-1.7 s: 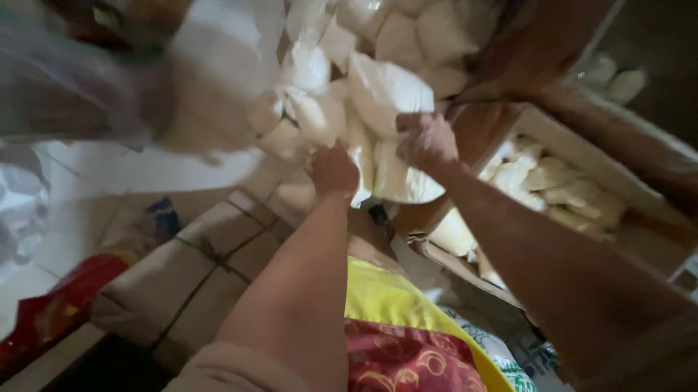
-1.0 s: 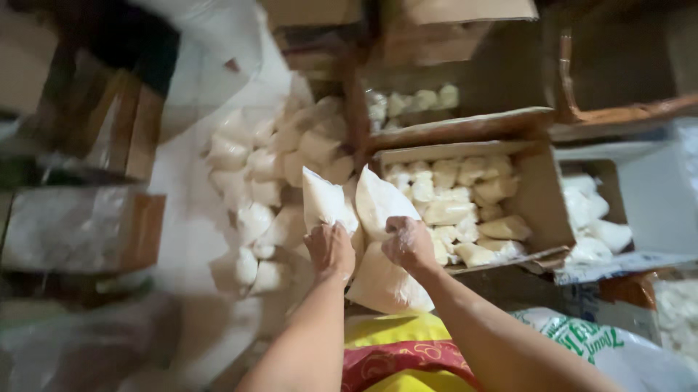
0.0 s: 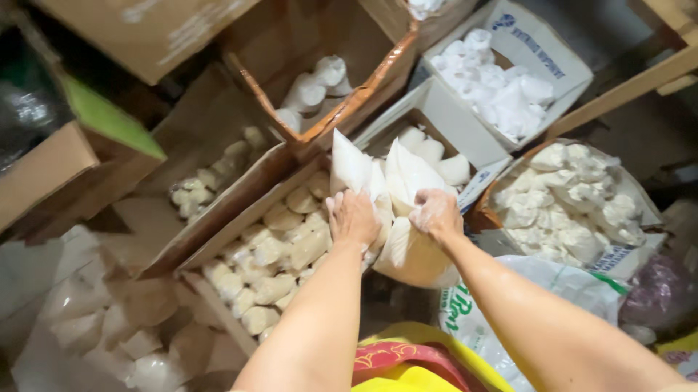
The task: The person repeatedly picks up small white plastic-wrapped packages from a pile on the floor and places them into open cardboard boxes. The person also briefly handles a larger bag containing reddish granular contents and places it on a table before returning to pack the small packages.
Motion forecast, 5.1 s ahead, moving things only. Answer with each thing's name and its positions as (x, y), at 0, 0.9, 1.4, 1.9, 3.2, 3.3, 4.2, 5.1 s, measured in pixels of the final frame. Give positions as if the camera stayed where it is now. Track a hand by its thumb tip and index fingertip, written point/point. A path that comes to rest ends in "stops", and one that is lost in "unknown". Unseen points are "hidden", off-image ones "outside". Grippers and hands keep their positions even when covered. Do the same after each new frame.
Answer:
bunch of white powder packets: (356, 185) (394, 175) (394, 175) (394, 175) hidden hidden hidden hidden
bunch of white powder packets: (414, 218) (415, 156) (415, 156) (415, 156) (415, 156) (415, 156) (415, 156) hidden
left hand: (374, 205)/(367, 201) (450, 149)/(442, 146) (432, 176)/(427, 173) (379, 215)/(375, 210) outside outside outside outside
right hand: (418, 215)/(417, 204) (488, 145)/(483, 142) (490, 161)/(487, 154) (449, 194)/(449, 184) (255, 335)/(249, 325) (248, 345)/(243, 335) (225, 371)/(220, 362) outside

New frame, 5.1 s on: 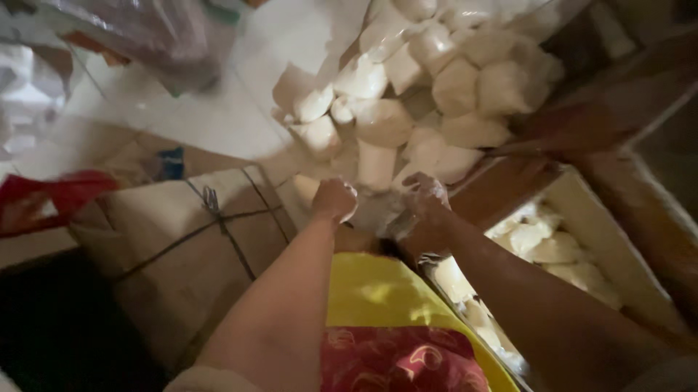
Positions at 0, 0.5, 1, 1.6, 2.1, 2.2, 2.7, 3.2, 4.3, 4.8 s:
bunch of white powder packets: hidden hidden hidden hidden hidden (319, 140) (327, 136) (324, 144) (338, 139) (315, 127)
bunch of white powder packets: (381, 144) (381, 144) (381, 144) (381, 144) (417, 135) (417, 137) (411, 147) (413, 153) (390, 145) (383, 136)
left hand: (353, 190)/(346, 193) (343, 186)/(347, 181) (344, 198)/(350, 190) (346, 214)/(355, 208) (344, 167)/(348, 164) (342, 161)/(342, 160) (358, 150)/(366, 140) (363, 159)/(369, 141) (344, 146)/(336, 147) (341, 130)/(335, 135)
right hand: (409, 197)/(409, 184) (386, 194)/(386, 179) (393, 195)/(380, 187) (396, 195)/(393, 186) (393, 179)/(386, 165) (396, 161)/(395, 143) (435, 154)/(450, 135) (440, 158)/(444, 144) (397, 142)/(400, 126) (385, 138)/(386, 118)

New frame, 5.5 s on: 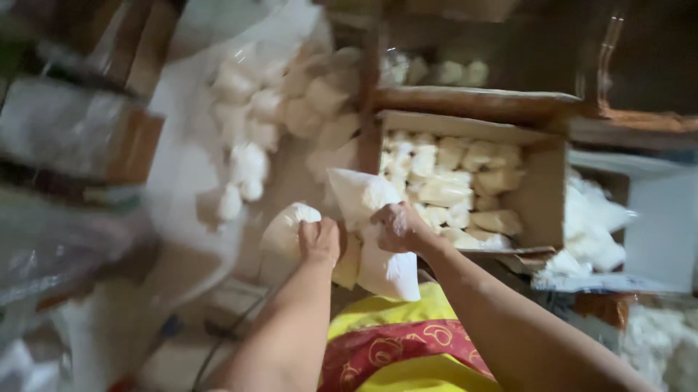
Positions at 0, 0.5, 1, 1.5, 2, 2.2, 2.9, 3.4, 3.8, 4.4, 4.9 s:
bunch of white powder packets: (309, 242) (394, 240) (518, 258) (560, 246) (560, 246) (560, 246) (560, 246) (560, 246) (560, 246) hidden hidden
bunch of white powder packets: (376, 232) (503, 293) (617, 336) (643, 306) (643, 306) (643, 306) (643, 306) (643, 306) (643, 306) (643, 306) hidden
left hand: (334, 220)/(331, 222) (508, 256)/(497, 260) outside outside outside outside/(682, 286) (535, 254)/(518, 246) (413, 240)/(402, 235) (360, 228)/(350, 227) (287, 200)/(282, 202) (178, 197)/(176, 202)
right hand: (384, 238)/(376, 223) (557, 307)/(553, 289) (692, 340)/(696, 334) outside outside outside (593, 302)/(594, 297) (486, 269)/(488, 261) (447, 252)/(450, 240) (355, 195)/(358, 187) (294, 189)/(300, 180)

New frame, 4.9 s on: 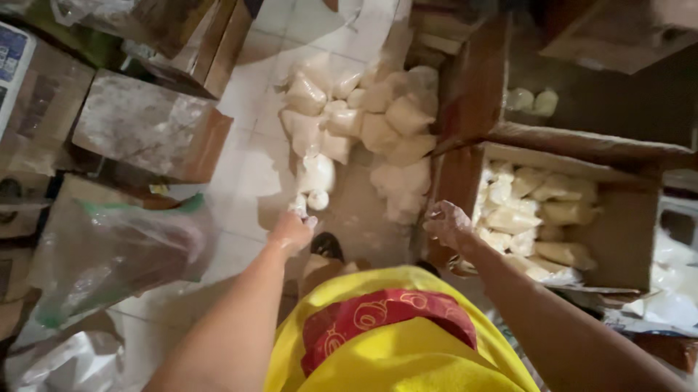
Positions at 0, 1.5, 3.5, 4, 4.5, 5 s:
bunch of white powder packets: hidden (322, 169) (322, 169) (336, 172) (333, 171) (336, 165)
bunch of large white powder packets: hidden (376, 138) (403, 167) (394, 170) (386, 166) (383, 165)
left hand: (315, 219)/(309, 222) (365, 147)/(358, 134) unknown
right hand: (426, 226)/(429, 217) (387, 155)/(389, 140) (418, 179)/(411, 173) (386, 186)/(380, 173) (371, 182)/(367, 176) (369, 183)/(361, 178)

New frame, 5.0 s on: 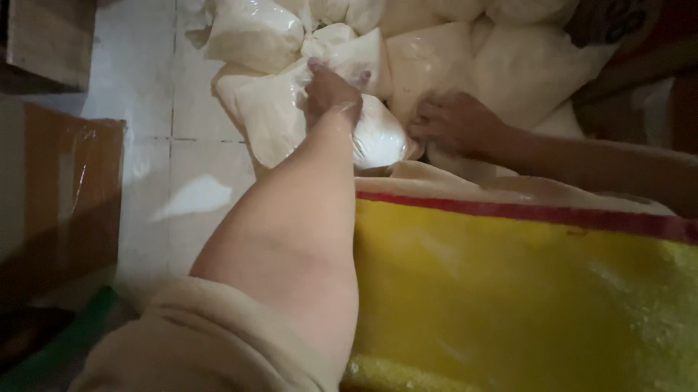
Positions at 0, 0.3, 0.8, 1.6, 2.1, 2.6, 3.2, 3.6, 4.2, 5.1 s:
bunch of white powder packets: (358, 101) (358, 94) (361, 90) (375, 83) (390, 112) (403, 130) (366, 89) (351, 50) (368, 160) outside
bunch of large white powder packets: (471, 93) (467, 92) (475, 88) (492, 84) (514, 91) (536, 108) (486, 79) (489, 67) (666, 237) hidden
left hand: (365, 75)/(318, 66) (363, 72)/(329, 61) (363, 72)/(332, 60) (378, 61)/(345, 49) (391, 90)/(361, 75) (405, 104)/(373, 90) (390, 48)/(369, 44) outside (688, 154)/(540, 67) unknown
right hand: (435, 138)/(416, 129) (442, 140)/(426, 128) (433, 143)/(444, 115) (426, 137)/(441, 109) (426, 106)/(437, 80) (481, 55)/(492, 34) (470, 56)/(475, 38) (471, 66)/(473, 50) (600, 194)/(581, 188) unknown

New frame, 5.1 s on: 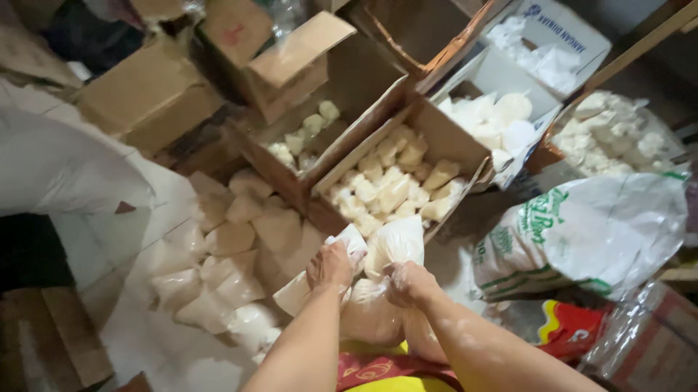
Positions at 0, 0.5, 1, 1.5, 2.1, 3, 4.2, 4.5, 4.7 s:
bunch of white powder packets: (329, 267) (441, 199) (493, 134) (533, 78) (554, 13) (422, 135) stops
bunch of large white powder packets: (393, 278) (488, 218) (524, 171) (546, 132) (562, 44) (476, 128) stops
left hand: (363, 251)/(344, 249) (472, 186)/(450, 186) (518, 117)/(497, 119) (556, 61)/(535, 68) outside (563, 26)/(556, 29) (532, 78)/(525, 82) (495, 92)/(488, 94) (470, 103)/(464, 105)
right hand: (389, 282)/(385, 273) (496, 228)/(483, 215) (539, 182)/(525, 169) (554, 137)/(542, 128) (572, 32)/(560, 30) (571, 38)/(569, 36) (559, 94)/(556, 92) (531, 106)/(528, 103) (505, 114)/(502, 112)

